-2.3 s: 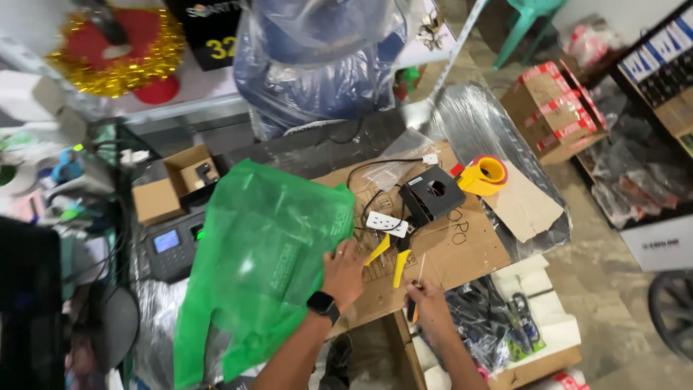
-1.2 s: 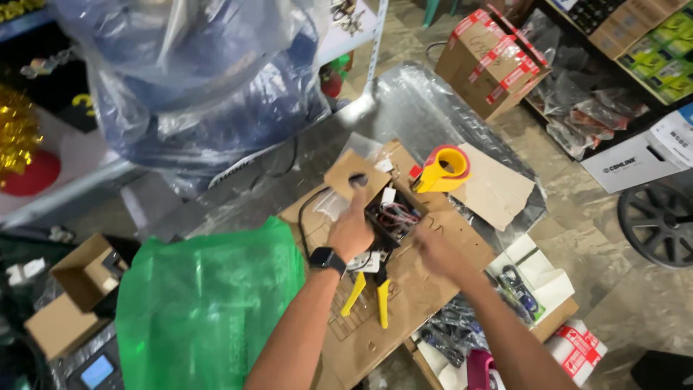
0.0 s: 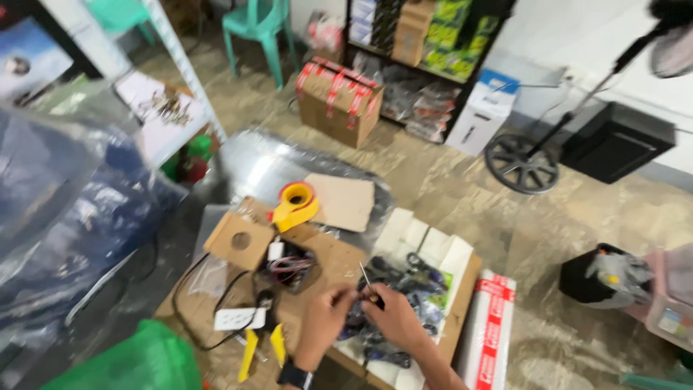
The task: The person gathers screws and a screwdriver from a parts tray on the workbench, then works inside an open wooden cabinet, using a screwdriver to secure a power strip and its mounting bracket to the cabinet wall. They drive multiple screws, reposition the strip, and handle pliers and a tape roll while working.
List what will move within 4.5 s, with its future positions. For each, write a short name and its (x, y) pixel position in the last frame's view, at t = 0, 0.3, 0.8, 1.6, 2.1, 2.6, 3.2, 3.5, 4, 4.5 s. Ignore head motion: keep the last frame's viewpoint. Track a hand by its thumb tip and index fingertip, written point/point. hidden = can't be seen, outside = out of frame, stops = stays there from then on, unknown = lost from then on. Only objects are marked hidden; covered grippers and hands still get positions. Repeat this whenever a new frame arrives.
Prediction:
orange and black screwdriver: (371, 290) (508, 351) outside outside outside outside outside outside outside outside
left hand: (353, 294)/(354, 291) (501, 360)/(497, 361) outside outside outside outside outside outside outside outside
right hand: (366, 306)/(370, 301) (502, 369)/(509, 358) outside outside outside outside outside outside outside outside

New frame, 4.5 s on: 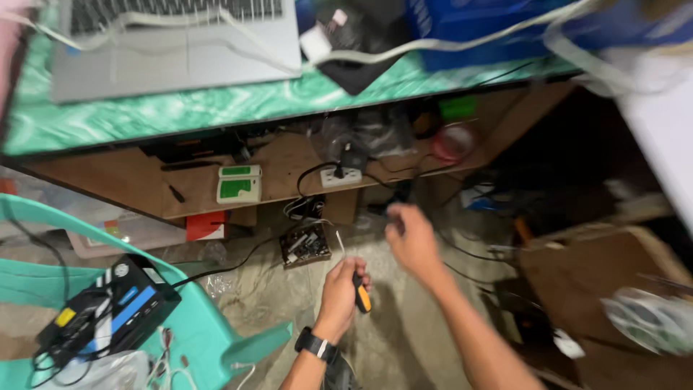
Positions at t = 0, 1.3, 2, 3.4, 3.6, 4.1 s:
orange and black screwdriver: (355, 282) (338, 227) (338, 216) (325, 196) (324, 196) (375, 230)
stubby red screwdriver: hidden hidden hidden (362, 108) (365, 120) (418, 192)
clear plastic bag with black cable: (363, 132) (300, 142) (312, 143) stops
left hand: (350, 258)/(363, 265) (348, 224)/(355, 223) (348, 212)/(355, 210) (330, 183)/(338, 178) (328, 183)/(336, 176) (390, 213)/(395, 202)
right hand: (391, 228)/(392, 211) (330, 146)/(325, 133) (395, 160)/(392, 142) (373, 112)/(364, 101) (376, 121)/(366, 113) (436, 186)/(421, 180)

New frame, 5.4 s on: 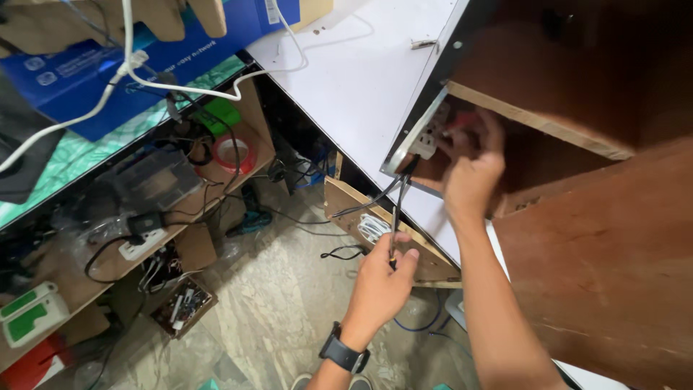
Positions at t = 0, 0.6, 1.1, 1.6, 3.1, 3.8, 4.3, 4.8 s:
orange and black screwdriver: (393, 249) (365, 249) (359, 245) (343, 192) (382, 135) stops
left hand: (413, 253)/(407, 239) (384, 249)/(381, 239) (378, 243)/(375, 235) (346, 184)/(350, 163) (433, 187)/(434, 179) (437, 185)/(432, 183) (424, 187)/(428, 151) (426, 186)/(431, 152)
right hand: (459, 132)/(477, 106) (451, 131)/(455, 111) (452, 131)/(455, 113) (449, 132)/(447, 119) (452, 118)/(462, 111) (447, 116)/(452, 108) (432, 117)/(434, 108) (443, 120)/(448, 107)

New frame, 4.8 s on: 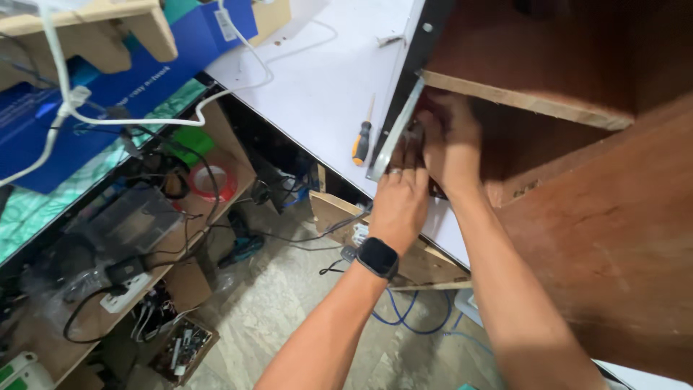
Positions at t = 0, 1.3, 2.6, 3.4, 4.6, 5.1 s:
stubby red screwdriver: hidden hidden (465, 144) hidden (440, 104) (446, 104)
left hand: (418, 183)/(418, 147) (416, 194)/(416, 178) (446, 231)/(425, 193) (440, 217)/(431, 197) (438, 190)/(423, 151) (436, 190)/(424, 151)
right hand: (424, 112)/(428, 98) (418, 115)/(421, 108) (447, 140)/(451, 135) (446, 110)/(460, 82) (423, 105)/(438, 72) (425, 97)/(438, 88)

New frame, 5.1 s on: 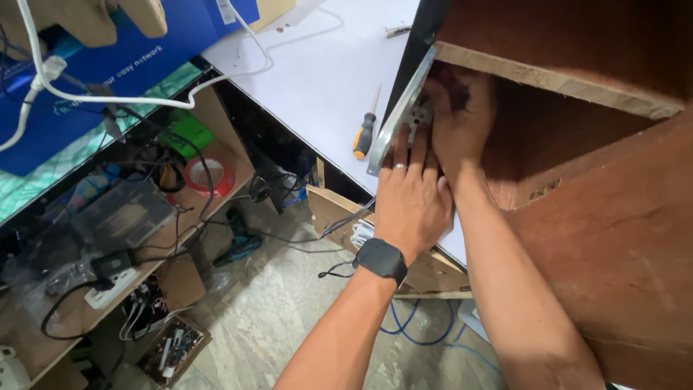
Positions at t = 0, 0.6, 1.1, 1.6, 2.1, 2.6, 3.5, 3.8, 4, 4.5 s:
stubby red screwdriver: (457, 91) (451, 72) (446, 71) (449, 70) (450, 66) (456, 65) (445, 66) (454, 64) stops
right hand: (434, 84)/(449, 73) (435, 75)/(446, 64) (433, 73)/(441, 60) (430, 70)/(443, 58) (429, 65)/(446, 54) (435, 67)/(450, 57) (425, 73)/(439, 59) (428, 70)/(448, 61) stops

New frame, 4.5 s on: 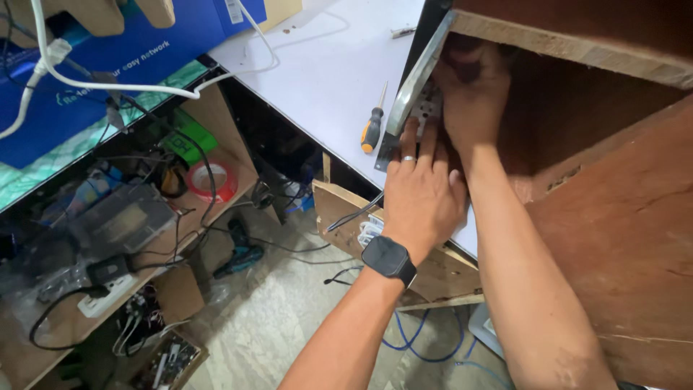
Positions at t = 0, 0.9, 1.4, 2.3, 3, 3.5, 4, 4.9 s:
stubby red screwdriver: (462, 58) (461, 73) (487, 104) outside outside outside outside outside
left hand: (456, 176)/(442, 134) (454, 179)/(440, 139) (454, 177)/(447, 134) outside outside outside outside outside
right hand: (437, 62)/(455, 58) (444, 72)/(452, 63) (465, 104)/(481, 76) outside outside outside outside outside

